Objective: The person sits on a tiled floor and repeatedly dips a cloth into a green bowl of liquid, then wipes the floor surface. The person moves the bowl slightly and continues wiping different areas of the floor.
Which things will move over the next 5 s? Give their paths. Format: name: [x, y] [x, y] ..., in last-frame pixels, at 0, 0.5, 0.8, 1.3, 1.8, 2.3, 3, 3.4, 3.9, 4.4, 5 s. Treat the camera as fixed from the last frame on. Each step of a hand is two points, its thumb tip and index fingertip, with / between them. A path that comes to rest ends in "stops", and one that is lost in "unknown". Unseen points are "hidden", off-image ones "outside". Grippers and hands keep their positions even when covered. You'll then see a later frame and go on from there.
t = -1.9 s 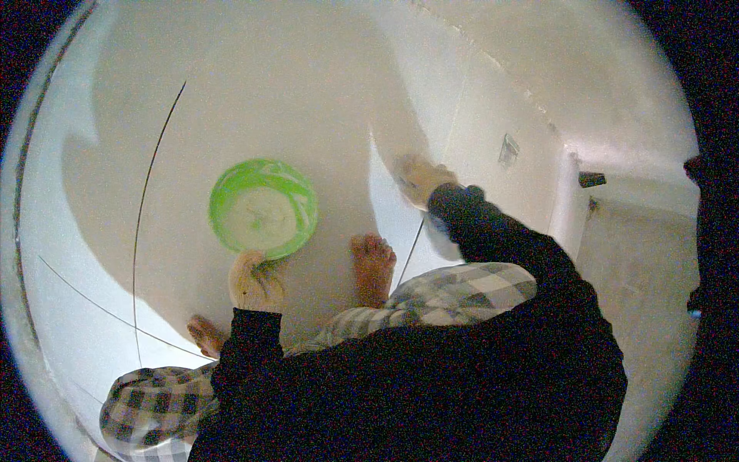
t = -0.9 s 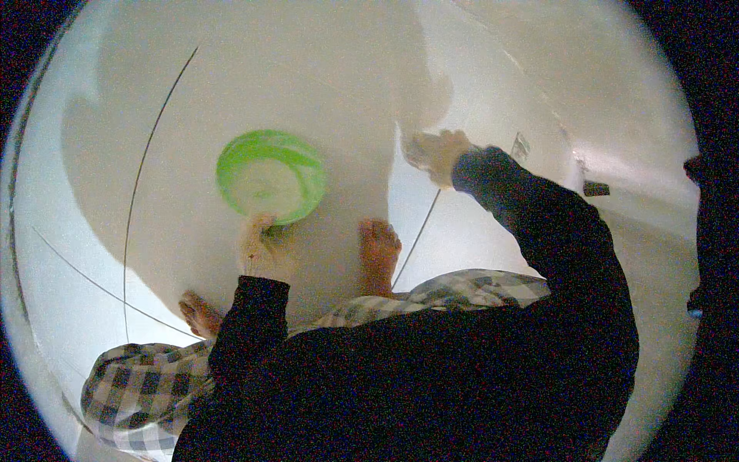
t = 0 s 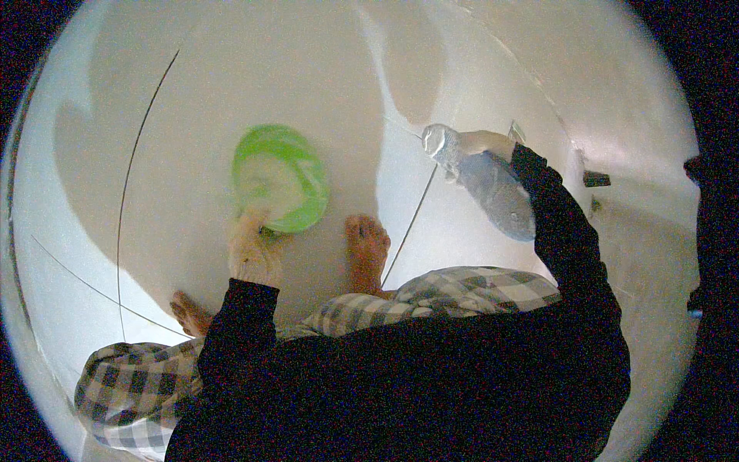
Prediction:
green plastic bowl: [281, 179] [298, 186] [294, 185] [288, 191] [292, 204] [293, 204] [284, 183] [266, 176] [257, 171] [258, 183] [221, 207]
blue-gray rubber flip-flop: [485, 185] [446, 210] [385, 197] [443, 238] [432, 229] [396, 216] [446, 231] [419, 184] [372, 193] [368, 189] [374, 210]
left hand: [255, 207]/[261, 191] [256, 191]/[281, 185] [245, 184]/[267, 173] [228, 195]/[249, 176] [233, 188]/[261, 175] [238, 192]/[264, 179] [223, 190]/[248, 173] [200, 187]/[230, 163] [191, 187]/[210, 168] [204, 191]/[205, 174] [180, 217]/[167, 198]
right hand: [453, 163]/[444, 158] [422, 188]/[401, 185] [367, 207]/[337, 193] [417, 242]/[408, 241] [415, 186]/[386, 198] [374, 216]/[348, 192] [432, 194]/[391, 199] [417, 205]/[388, 171] [394, 191]/[351, 175] [376, 203]/[347, 179] [376, 220]/[347, 198]

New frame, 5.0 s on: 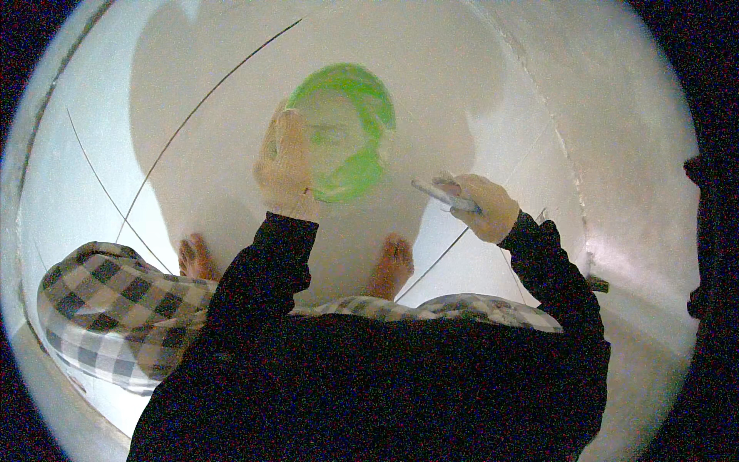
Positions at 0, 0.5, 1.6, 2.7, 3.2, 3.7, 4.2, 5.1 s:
green plastic bowl: [342, 133] [361, 145] [363, 141] [327, 148] [335, 160] [355, 162] [380, 168] [400, 160]
blue-gray rubber flip-flop: [455, 200] [446, 201] [444, 207] [439, 247] [433, 242] [437, 248] [417, 185] [469, 236]
left hand: [303, 119]/[289, 102] [322, 126]/[311, 111] [324, 126]/[305, 109] [273, 132]/[295, 121] [285, 130]/[309, 125] [306, 132]/[317, 123] [378, 149]/[362, 126] [387, 128]/[376, 125]
right hand: [453, 208]/[436, 182] [448, 210]/[433, 188] [444, 219]/[435, 200] [434, 236]/[424, 225] [428, 240]/[407, 229] [434, 251]/[413, 234] [409, 193]/[400, 168] [442, 233]/[427, 223]

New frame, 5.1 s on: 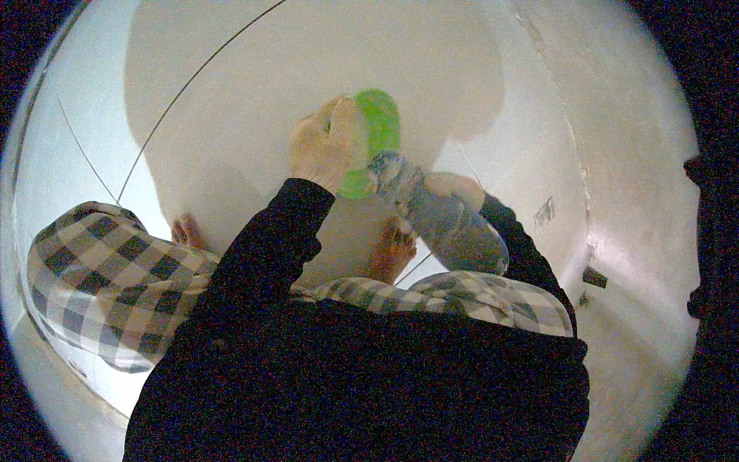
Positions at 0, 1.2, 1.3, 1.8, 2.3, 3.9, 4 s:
green plastic bowl: [367, 140] [332, 157] [331, 157] [341, 164] [344, 159] stops
blue-gray rubber flip-flop: [441, 216] [483, 239] [485, 234] [505, 250] [510, 245] [489, 216] [494, 226]
left hand: [352, 109]/[346, 107] [278, 132]/[299, 125] [278, 133]/[297, 128] [287, 141]/[305, 134] [290, 137]/[310, 132] [288, 133]/[320, 132] [288, 132]/[320, 132]
right hand: [413, 212]/[399, 202] [480, 217]/[483, 197] [474, 212]/[484, 188] [492, 231]/[486, 206] [494, 228]/[487, 202] [481, 216]/[470, 200] [484, 225]/[475, 210]

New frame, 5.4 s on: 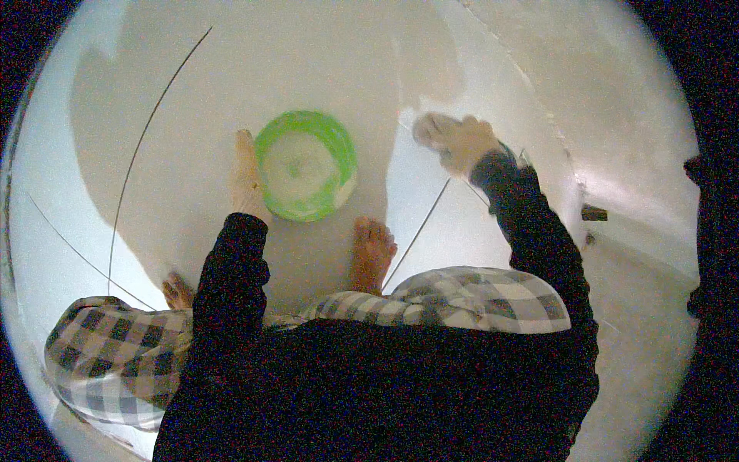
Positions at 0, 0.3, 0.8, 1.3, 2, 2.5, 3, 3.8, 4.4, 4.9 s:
green plastic bowl: [305, 165] [308, 168] [309, 165] [317, 162] [349, 164] [372, 158] [316, 125] [321, 131] [358, 155] [318, 127]
blue-gray rubber flip-flop: [462, 147] [391, 80] [498, 196] [474, 245] [456, 224] [433, 223] [491, 231] [486, 180] [447, 208] [500, 204]
left hand: [243, 135]/[280, 135] [241, 140]/[271, 136] [246, 144]/[268, 135] [259, 133]/[287, 132] [326, 162]/[325, 159] [376, 168]/[338, 157] [295, 126]/[286, 131] [301, 130]/[295, 137] [327, 146]/[331, 147] [286, 125]/[294, 119]
right hand: [445, 150]/[420, 132] [373, 93]/[347, 84] [486, 195]/[465, 177] [468, 256]/[451, 234] [444, 225]/[434, 199] [406, 197]/[397, 175] [483, 197]/[475, 192] [476, 194]/[458, 178] [430, 206]/[420, 185] [490, 201]/[478, 182]

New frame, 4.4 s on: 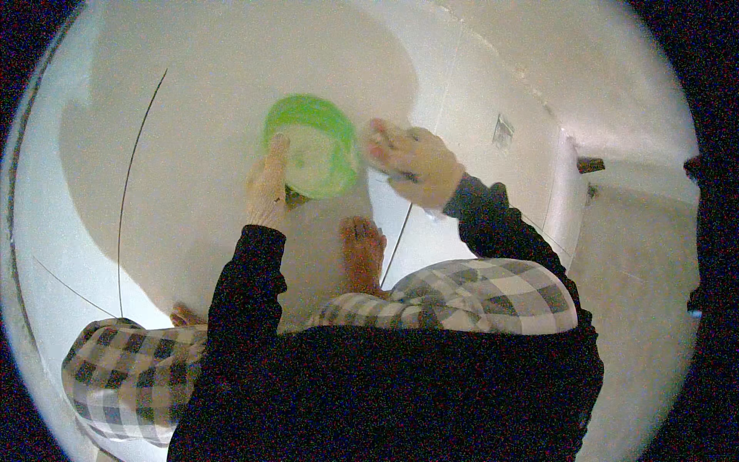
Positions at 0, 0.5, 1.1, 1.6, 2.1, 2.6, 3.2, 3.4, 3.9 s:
green plastic bowl: [312, 146] [261, 128] [269, 142] [277, 151] [288, 156] [295, 177] [318, 151] [300, 145] [263, 253]
blue-gray rubber flip-flop: [418, 179] [481, 165] [467, 152] [455, 151] [479, 207] [526, 207] [536, 116] [493, 194] [405, 236]
left hand: [274, 144]/[285, 145] [225, 134]/[240, 126] [238, 143]/[248, 142] [247, 148]/[255, 149] [260, 152]/[260, 154] [271, 186]/[272, 182] [300, 175]/[296, 159] [266, 174]/[282, 159] [260, 285]/[252, 264]
right hand: [400, 182]/[383, 161] [469, 164]/[452, 147] [446, 164]/[430, 159] [431, 124]/[430, 115] [454, 198]/[434, 174] [513, 211]/[504, 182] [521, 124]/[480, 85] [457, 194]/[421, 155] [383, 253]/[343, 242]

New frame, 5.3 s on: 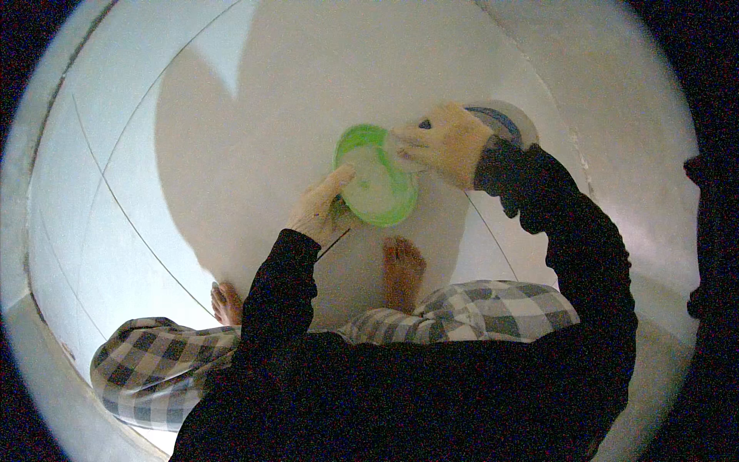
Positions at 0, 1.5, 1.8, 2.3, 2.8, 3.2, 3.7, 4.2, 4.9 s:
green plastic bowl: [376, 176] [402, 183] [347, 159] [380, 169] [362, 157] [351, 162] [357, 163] [360, 163] [364, 162]
blue-gray rubber flip-flop: [468, 135] [498, 221] [518, 234] [478, 177] [516, 237] [478, 238] [519, 222] [524, 252] [485, 183]
left hand: [342, 169]/[358, 169] [395, 212]/[351, 176] [326, 185]/[322, 168] [369, 193]/[347, 178] [358, 190]/[330, 171] [337, 188]/[320, 176] [346, 187]/[332, 174] [342, 187]/[334, 175] [348, 190]/[339, 179]
right hand: [432, 161]/[410, 148] [465, 209]/[455, 205] [510, 209]/[495, 205] [451, 198]/[430, 170] [495, 209]/[484, 200] [458, 207]/[458, 187] [493, 209]/[486, 180] [487, 224]/[485, 201] [460, 190]/[451, 169]

